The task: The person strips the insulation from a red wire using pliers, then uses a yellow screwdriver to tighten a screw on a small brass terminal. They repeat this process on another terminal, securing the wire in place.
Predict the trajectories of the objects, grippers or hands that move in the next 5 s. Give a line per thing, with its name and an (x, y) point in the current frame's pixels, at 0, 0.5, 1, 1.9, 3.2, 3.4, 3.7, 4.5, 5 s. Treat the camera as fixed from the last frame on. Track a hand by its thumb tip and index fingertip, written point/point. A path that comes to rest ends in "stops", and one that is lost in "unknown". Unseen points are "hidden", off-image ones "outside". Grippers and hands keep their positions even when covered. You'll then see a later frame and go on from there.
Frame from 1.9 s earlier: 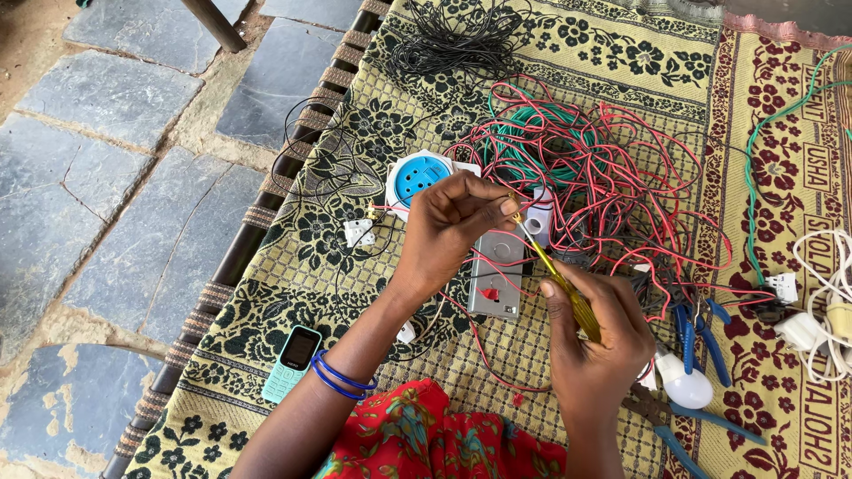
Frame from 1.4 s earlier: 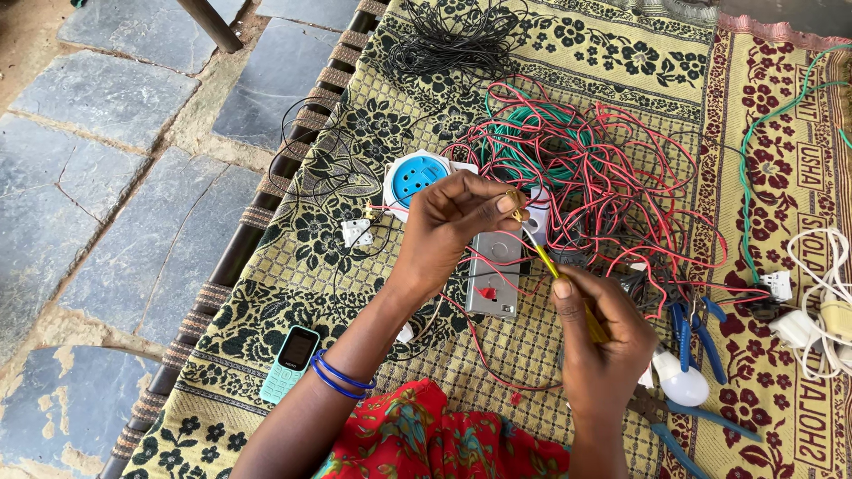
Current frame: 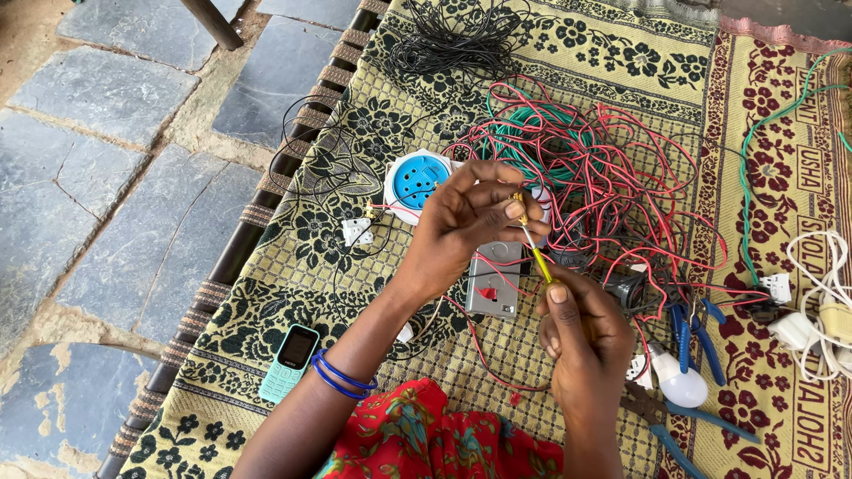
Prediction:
yellow screwdriver: (550, 277) (555, 278) (553, 277) (556, 295) (563, 297) (563, 298) (562, 298) (548, 289) (544, 305)
small brass terminal: (520, 209) (522, 210) (527, 211) (527, 215) (525, 225) (524, 225) (525, 226) (527, 223) (524, 230)
left hand: (510, 208)/(523, 187) (513, 208)/(541, 194) (517, 216)/(545, 196) (517, 208)/(539, 192) (511, 209)/(529, 204) (512, 208)/(530, 205) (515, 210)/(531, 207) (521, 221)/(535, 211) (514, 205)/(547, 208)
right hand: (559, 292)/(550, 272) (564, 296)/(552, 276) (558, 298)/(554, 276) (541, 295)/(561, 274) (549, 303)/(569, 283) (548, 303)/(566, 283) (549, 302)/(566, 284) (557, 314)/(546, 292) (563, 317)/(528, 300)

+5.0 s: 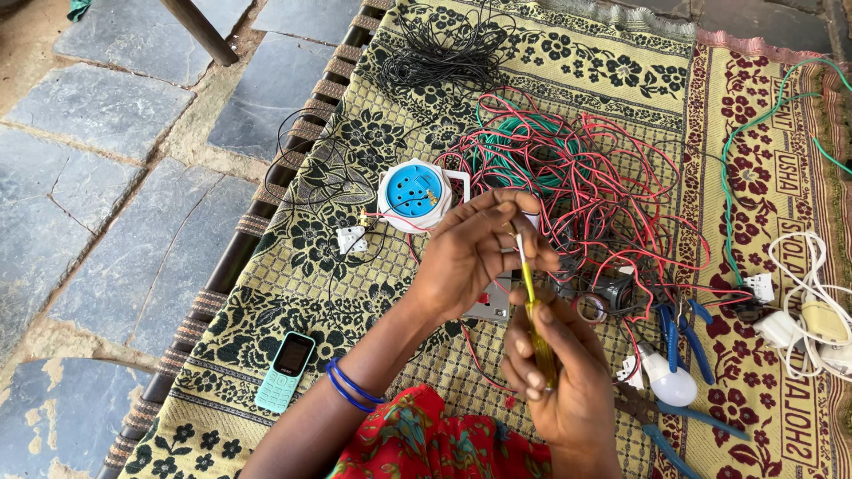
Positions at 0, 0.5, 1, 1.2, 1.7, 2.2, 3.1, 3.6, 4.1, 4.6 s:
left hand: (502, 206)/(533, 207) (504, 211)/(539, 205) (505, 208)/(543, 199) (506, 207)/(546, 195) (509, 206)/(544, 208) (512, 206)/(544, 213) (505, 205)/(538, 212) (506, 206)/(541, 210) (513, 211)/(546, 218) (514, 209)/(541, 221)
right hand: (551, 311)/(518, 297) (537, 319)/(513, 303) (543, 315)/(513, 302) (545, 315)/(514, 300) (530, 311)/(507, 292) (520, 307)/(535, 276) (536, 316)/(538, 283) (538, 316)/(540, 284) (541, 316)/(535, 286) (532, 309)/(538, 279)

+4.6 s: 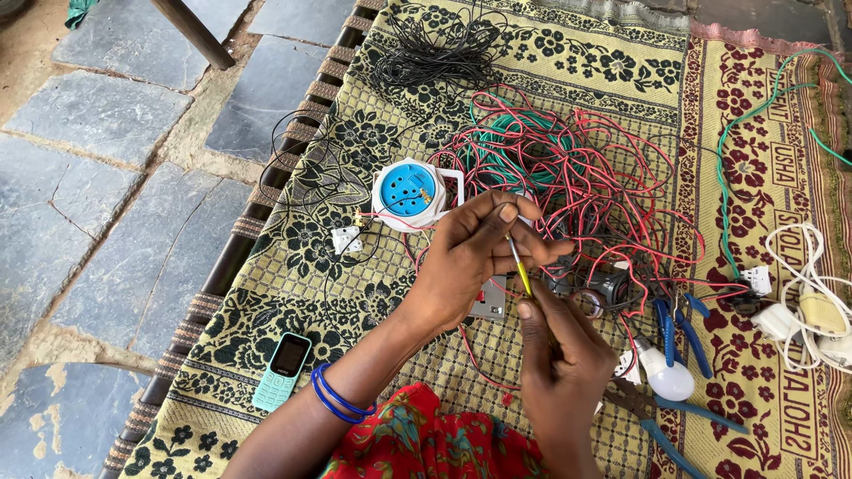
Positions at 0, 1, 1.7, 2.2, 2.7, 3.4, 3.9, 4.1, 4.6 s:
yellow screwdriver: (527, 287) (556, 296) (550, 245) (581, 234) (582, 232) (592, 230) (590, 227) (584, 222) (584, 222)
left hand: (505, 206)/(534, 218) (494, 198)/(527, 197) (502, 203)/(533, 201) (512, 240)/(525, 213) (507, 240)/(516, 217) stops
right hand: (527, 307)/(532, 276) (533, 292)/(544, 289) (517, 239)/(521, 234) (544, 235)/(543, 230) (542, 227)/(544, 226) (547, 239)/(554, 220) (550, 236)/(556, 214) (547, 223)/(548, 222) (546, 222)/(549, 217)

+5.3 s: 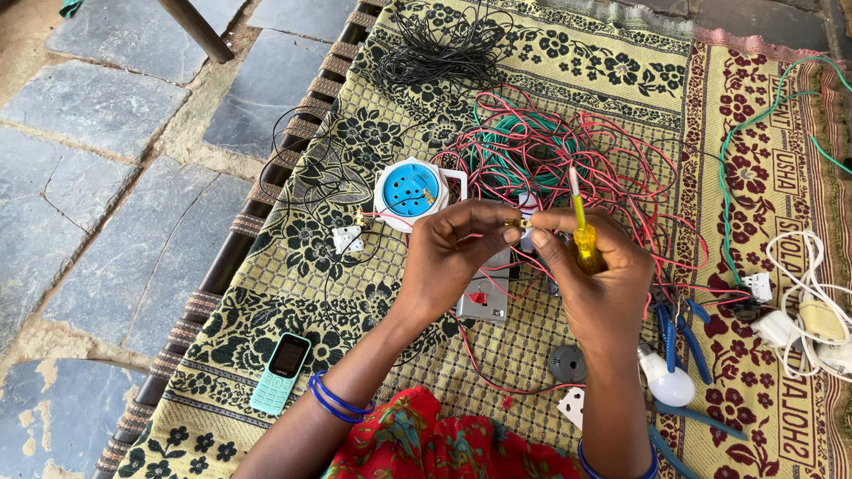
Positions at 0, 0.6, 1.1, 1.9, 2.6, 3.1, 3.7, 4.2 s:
yellow screwdriver: (582, 225) (568, 222) (512, 235) (548, 256) (544, 239) (539, 238) (497, 254) (511, 262)
small brass terminal: (519, 224) (510, 230) (475, 230) (461, 235) hidden hidden hidden hidden
short red wire: (405, 222) (405, 222) (405, 222) (483, 233) (472, 204) (457, 206) (438, 273) (417, 322)
left hand: (512, 238)/(518, 215) (498, 231)/(508, 225) (468, 230)/(473, 232) (458, 239)/(462, 238) (480, 267)/(498, 260) (494, 273)/(490, 274) (457, 241)/(456, 236) (421, 199)/(422, 211)
right hand: (538, 232)/(542, 218) (522, 231)/(533, 219) (498, 246)/(506, 240) (539, 266)/(553, 258) (533, 244)/(528, 247) (510, 238)/(514, 238) (473, 259)/(469, 250) (484, 269)/(480, 261)

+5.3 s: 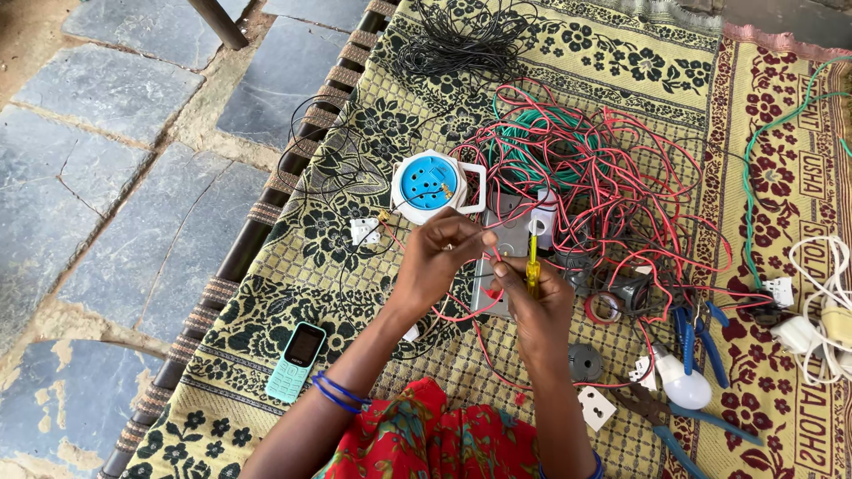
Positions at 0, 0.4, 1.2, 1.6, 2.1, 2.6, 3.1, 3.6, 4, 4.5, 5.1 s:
yellow screwdriver: (532, 263) (545, 264) (546, 268) (552, 269) (554, 270) (556, 270) (552, 270) (541, 275) (539, 276) (596, 257) (502, 247)
small brass terminal: hidden (465, 217) (494, 231) (493, 230) (495, 232) (498, 235) (504, 243) (506, 241) (504, 249) (477, 234) (475, 239)
short red wire: (453, 318) (455, 313) (464, 312) (468, 309) (471, 310) (475, 310) (479, 309) (471, 310) (468, 310) (462, 307) (465, 303)
left hand: (494, 238)/(493, 244) (458, 218)/(476, 196) (485, 241)/(485, 223) (494, 247)/(486, 226) (497, 249)/(489, 224) (500, 251)/(492, 223) (505, 257)/(499, 227) (493, 240)/(494, 219) (493, 246)/(491, 220) (465, 234)/(459, 218) (462, 235)/(457, 225)
right hand: (501, 269)/(501, 260) (513, 270)/(512, 262) (512, 266)/(512, 263) (518, 265)/(520, 262) (520, 267)/(520, 264) (523, 266)/(525, 263) (522, 264)/(524, 263) (516, 268)/(528, 274) (517, 270)/(525, 262) (576, 259)/(579, 253) (508, 257)/(511, 247)

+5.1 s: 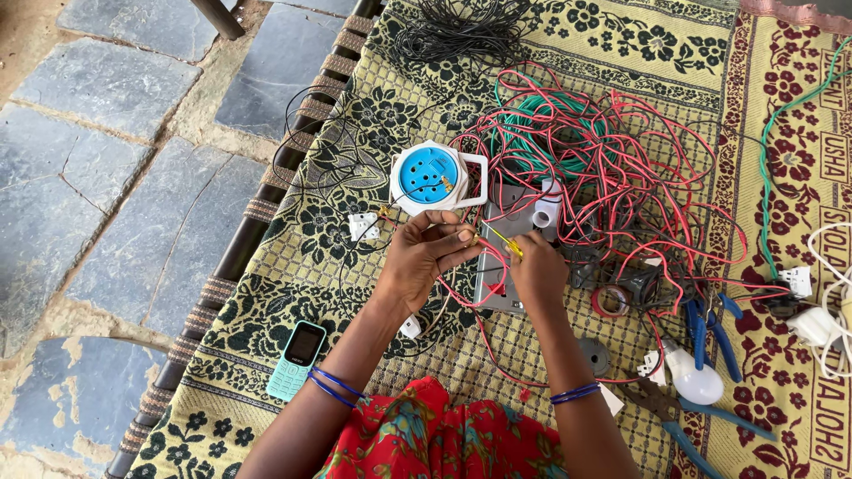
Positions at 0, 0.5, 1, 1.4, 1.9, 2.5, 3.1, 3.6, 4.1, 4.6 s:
yellow screwdriver: (506, 242) (564, 236) (544, 258) (529, 265) (540, 259) (557, 266) (570, 267) stops
small brass terminal: (475, 237) (488, 244) (499, 251) (502, 252) (508, 253) (512, 253) (514, 255) (515, 256) (513, 256) (508, 252)
left hand: (462, 233)/(457, 222) (475, 240)/(469, 228) (489, 250)/(486, 233) stops
right hand: (512, 252)/(515, 241) (523, 250)/(528, 231) (514, 257)/(517, 243) (518, 263)/(522, 247) (518, 252)/(536, 268) (525, 259)/(531, 245) (534, 261)/(536, 249) (532, 261)/(532, 249) (530, 263)/(533, 254) (551, 260)/(541, 255)

